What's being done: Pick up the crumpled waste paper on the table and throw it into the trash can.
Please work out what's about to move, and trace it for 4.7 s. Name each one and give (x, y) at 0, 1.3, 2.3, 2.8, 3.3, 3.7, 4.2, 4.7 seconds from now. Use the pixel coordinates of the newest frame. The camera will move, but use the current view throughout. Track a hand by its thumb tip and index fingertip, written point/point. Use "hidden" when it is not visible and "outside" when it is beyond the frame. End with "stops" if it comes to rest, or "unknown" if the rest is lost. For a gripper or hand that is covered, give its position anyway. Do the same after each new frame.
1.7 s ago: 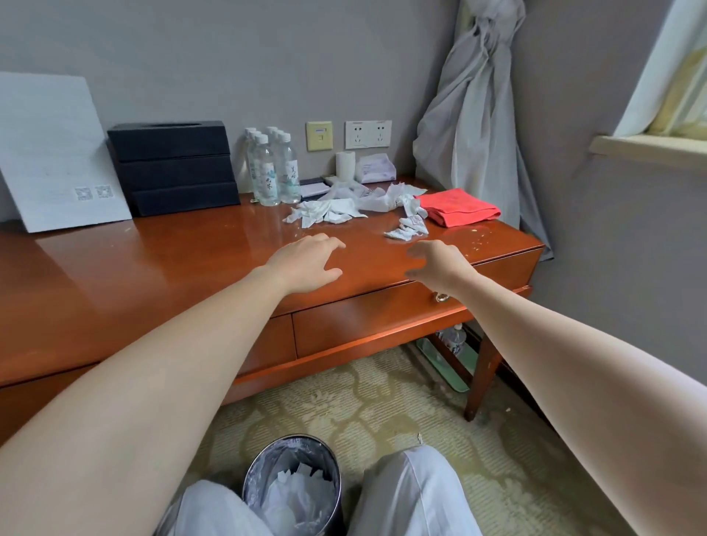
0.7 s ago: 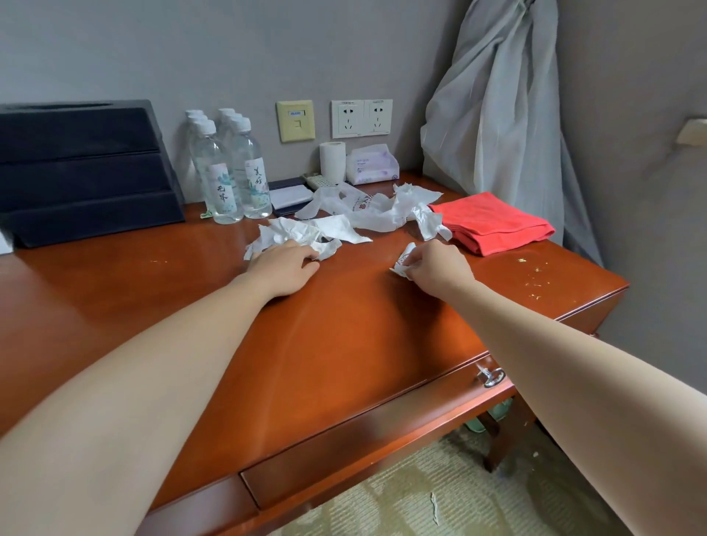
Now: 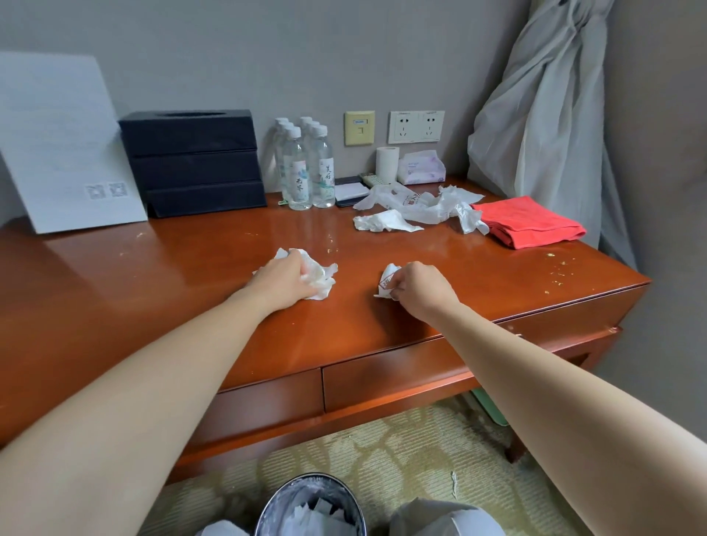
large crumpled white tissue: (310, 273) (246, 385) (298, 497) (305, 526) outside stops
small crumpled printed paper: (389, 282) (301, 361) (326, 482) (329, 523) (336, 531) stops
left hand: (320, 284)/(307, 276) (213, 412)/(232, 417) (281, 526)/(285, 518) outside/(288, 531) outside/(295, 525) (290, 526)/(287, 505) (280, 529)/(283, 497) (314, 470)/(320, 434)
right hand: (398, 290)/(387, 288) (317, 377)/(306, 379) (327, 499)/(319, 491) (319, 521)/(320, 503) (322, 518)/(317, 518) (317, 506)/(312, 503) (326, 502)/(323, 502) (399, 437)/(389, 428)

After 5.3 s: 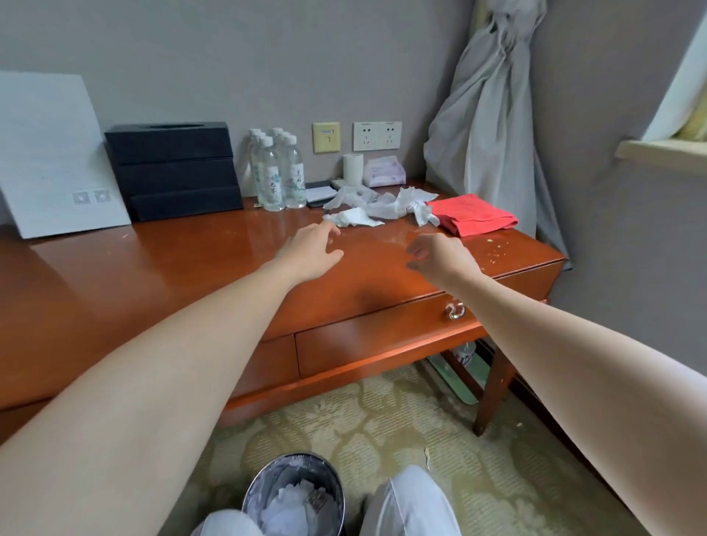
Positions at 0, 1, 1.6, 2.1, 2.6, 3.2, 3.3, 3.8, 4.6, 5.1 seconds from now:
white plastic bag with crumpled tissues: (378, 204) (374, 213) (341, 244) (303, 319) (277, 467) (280, 498) (280, 492) (288, 500) (289, 517) (289, 517)
left hand: (342, 250)/(339, 232) (350, 226)/(351, 217) (311, 255)/(313, 258) (279, 338)/(280, 345) (257, 495)/(258, 501) (276, 514)/(270, 510) (280, 504)/(273, 502) (291, 526)/(293, 518) (272, 483)/(277, 456) (319, 329)/(321, 310)
right hand: (408, 264)/(405, 253) (404, 228)/(409, 225) (397, 254)/(384, 246) (368, 323)/(358, 308) (337, 459)/(319, 444) (311, 504)/(311, 485) (304, 504)/(308, 485) (301, 519)/(303, 505) (317, 486)/(313, 456) (379, 343)/(375, 319)

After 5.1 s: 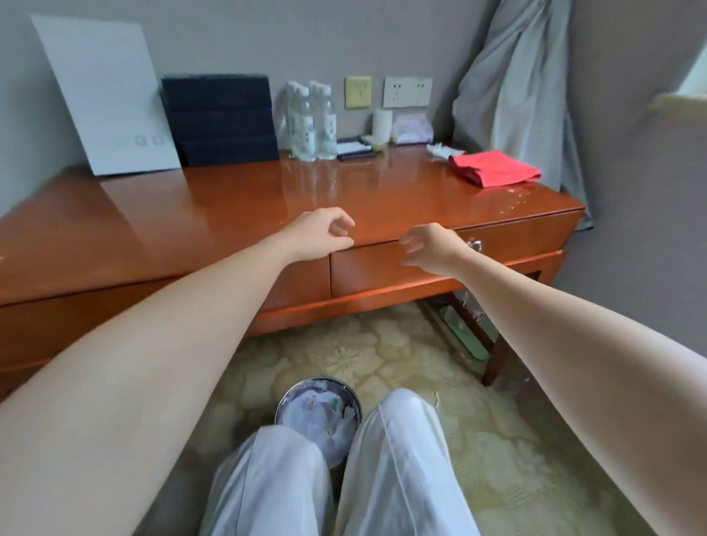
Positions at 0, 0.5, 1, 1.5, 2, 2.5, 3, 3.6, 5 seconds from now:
small white tissue scrap: (444, 151) (444, 151) (444, 151) (438, 157) (428, 157) (427, 159) (402, 152) (343, 216) (319, 419)
left hand: (353, 242)/(355, 230) (376, 164)/(375, 155) (420, 136)/(417, 132) (427, 153)/(427, 152) (414, 151)/(417, 153) (414, 155)/(414, 157) (382, 148)/(382, 149) (314, 212)/(313, 214) (300, 420)/(298, 421)
right hand: (403, 260)/(400, 243) (440, 172)/(439, 163) (467, 141)/(467, 139) (449, 159)/(450, 157) (436, 146)/(438, 155) (435, 158)/(435, 157) (419, 151)/(415, 152) (361, 219)/(361, 221) (331, 414)/(329, 409)

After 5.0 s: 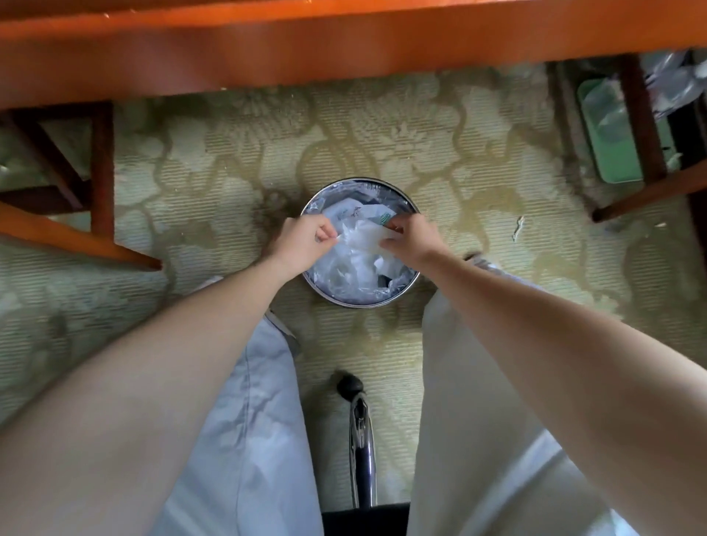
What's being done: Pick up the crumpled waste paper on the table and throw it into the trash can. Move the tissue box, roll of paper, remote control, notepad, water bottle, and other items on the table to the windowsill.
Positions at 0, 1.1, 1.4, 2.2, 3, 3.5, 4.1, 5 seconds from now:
left hand: (335, 243)/(332, 242) (397, 392)/(382, 273) unknown
right hand: (383, 242)/(381, 231) (634, 336)/(607, 268) unknown

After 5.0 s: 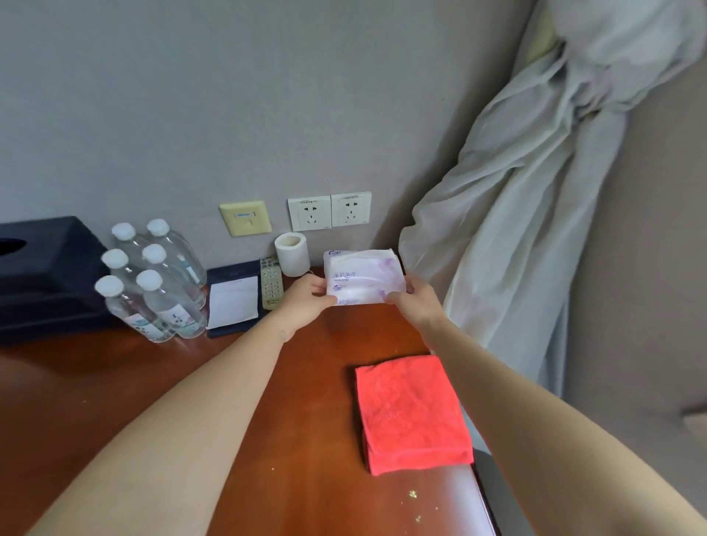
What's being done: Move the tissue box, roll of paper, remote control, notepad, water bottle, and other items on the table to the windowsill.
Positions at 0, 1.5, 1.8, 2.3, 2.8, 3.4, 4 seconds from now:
purple and white tissue pack: (363, 276) outside outside outside outside stops
left hand: (336, 298)/(332, 286) outside outside outside (592, 532)/(595, 463) (307, 410)/(310, 362) (268, 299)/(263, 273)
right hand: (386, 295)/(390, 287) outside outside outside outside (390, 422)/(386, 378) (335, 296)/(331, 278)

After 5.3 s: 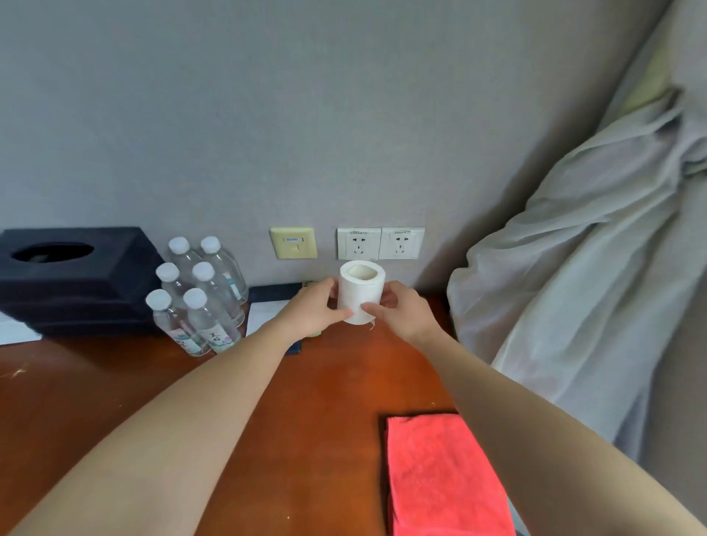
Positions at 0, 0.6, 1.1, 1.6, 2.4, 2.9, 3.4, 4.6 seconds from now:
white paper roll: (360, 292) outside hidden hidden hidden hidden hidden hidden
left hand: (352, 313)/(344, 291) (539, 523)/(533, 496) outside unknown
right hand: (363, 305)/(375, 293) (579, 534)/(597, 505) unknown

